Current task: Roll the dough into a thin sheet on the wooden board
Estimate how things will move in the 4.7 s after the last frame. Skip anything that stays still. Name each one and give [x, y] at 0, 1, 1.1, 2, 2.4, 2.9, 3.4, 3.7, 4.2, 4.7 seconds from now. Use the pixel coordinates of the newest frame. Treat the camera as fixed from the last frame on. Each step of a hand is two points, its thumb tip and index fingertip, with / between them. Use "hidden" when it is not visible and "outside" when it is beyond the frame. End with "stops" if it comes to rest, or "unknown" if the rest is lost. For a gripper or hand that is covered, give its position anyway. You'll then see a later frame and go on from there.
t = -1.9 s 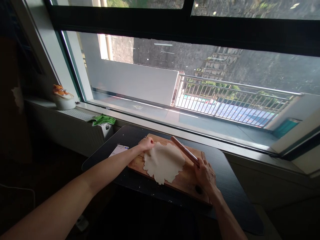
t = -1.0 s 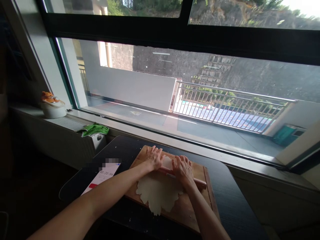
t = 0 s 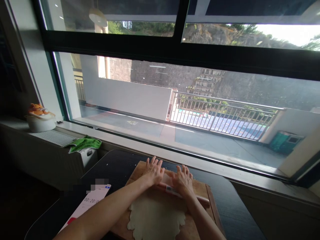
right hand: [173, 173]/[177, 168] [189, 174]/[188, 170] [188, 178]/[186, 176] [190, 175]/[188, 171] [189, 173]/[187, 168] [186, 176]/[183, 174] [185, 178]/[185, 173] [185, 180]/[183, 179] [185, 178]/[183, 176] [185, 178]/[184, 172]

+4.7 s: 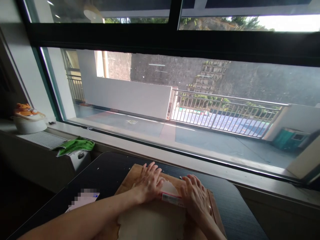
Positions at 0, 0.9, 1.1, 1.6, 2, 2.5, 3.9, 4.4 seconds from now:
wooden rolling pin: [174, 199] [174, 193] [175, 194] [174, 197] [173, 192] [173, 191] [153, 188] [133, 201]
left hand: [162, 175]/[162, 168] [163, 174]/[162, 168] [163, 177]/[163, 170] [162, 176]/[162, 168] [161, 172]/[162, 165] [159, 166]/[161, 161] [134, 191]/[138, 188] [139, 189]/[142, 184]
right hand: [184, 182]/[183, 175] [182, 180]/[181, 177] [183, 182]/[180, 178] [182, 182]/[179, 178] [181, 180]/[180, 174] [180, 175]/[180, 170] [172, 183]/[170, 179] [153, 186]/[156, 176]

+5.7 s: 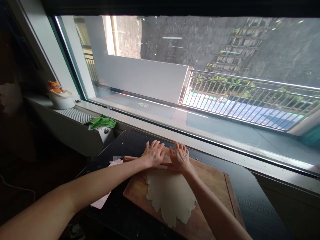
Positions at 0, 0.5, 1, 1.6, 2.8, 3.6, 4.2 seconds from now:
wooden rolling pin: [155, 164] [158, 165] [158, 161] [157, 164] [159, 158] [158, 163] [160, 157]
left hand: [163, 152]/[164, 145] [164, 159]/[164, 154] [165, 154]/[164, 149] [164, 155]/[165, 151] [166, 149]/[165, 142] [166, 151]/[166, 144] [166, 147]/[165, 139]
right hand: [171, 149]/[173, 143] [176, 157]/[174, 153] [176, 154]/[176, 149] [175, 157]/[173, 151] [175, 152]/[173, 149] [176, 154]/[175, 147] [177, 151]/[175, 145]

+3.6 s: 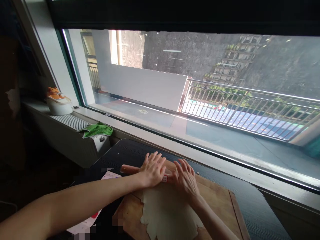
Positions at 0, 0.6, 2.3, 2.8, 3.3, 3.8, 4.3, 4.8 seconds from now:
wooden rolling pin: [156, 176] [158, 168] [201, 192] [220, 201] [220, 202] [194, 207] [184, 210] [188, 205]
flat sheet of pale dough: [169, 209] [169, 209] [169, 209] [173, 205] [172, 212] [170, 219] stops
left hand: [164, 162]/[165, 154] [165, 158]/[164, 149] [149, 159]/[151, 161] [164, 178]/[162, 170] unknown
right hand: [175, 166]/[174, 157] [176, 162]/[175, 156] [221, 210]/[212, 202] [237, 226]/[230, 203] [237, 225]/[234, 196] [216, 225]/[211, 221] [193, 199]/[191, 186] [191, 195]/[190, 182]

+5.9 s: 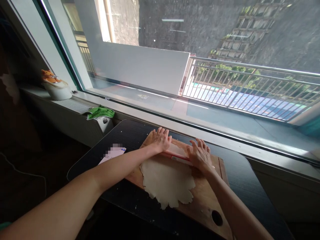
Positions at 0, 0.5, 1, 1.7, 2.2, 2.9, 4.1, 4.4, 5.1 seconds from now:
wooden rolling pin: [181, 158] [181, 157] [182, 155] [183, 155] [186, 153] [184, 155] [184, 155] [184, 148] [184, 147]
left hand: [170, 138]/[170, 134] [170, 138]/[170, 132] [171, 135]/[171, 132] [171, 137]/[173, 134] [172, 136]/[173, 131] [172, 143]/[174, 137] [172, 135]/[172, 131] [172, 127]/[171, 123] [173, 136]/[173, 130]
right hand: [189, 147]/[190, 143] [191, 145]/[192, 142] [195, 144]/[196, 141] [196, 143]/[196, 141] [197, 140]/[199, 139] [193, 147]/[192, 143] [197, 141]/[198, 138] [199, 132]/[200, 131] [198, 142]/[195, 146]

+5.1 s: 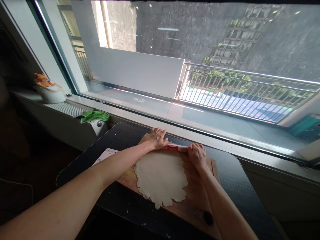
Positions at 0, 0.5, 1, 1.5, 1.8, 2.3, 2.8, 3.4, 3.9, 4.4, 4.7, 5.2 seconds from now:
wooden rolling pin: [178, 148] [178, 152] [178, 150] [177, 149] [177, 154] [176, 152] [174, 151] [170, 164] [171, 165] [174, 156] [173, 160] [171, 165]
left hand: [167, 138]/[167, 132] [166, 139]/[166, 135] [166, 135]/[167, 130] [167, 134]/[166, 129] [166, 138]/[166, 134] [166, 136]/[164, 135] [163, 138]/[162, 134] [154, 155]/[154, 152] [162, 155]/[164, 148] [167, 135]/[166, 131] [164, 144]/[163, 138] [161, 154]/[162, 146]
right hand: [191, 143]/[189, 147] [191, 150]/[190, 154] [188, 143]/[189, 141] [187, 141]/[188, 139] [185, 146]/[185, 145] [184, 145]/[184, 142] [184, 148]/[186, 144] [181, 171]/[181, 164] [178, 160]/[180, 155] [184, 141]/[186, 140] [183, 148]/[185, 147] [175, 155]/[177, 150]

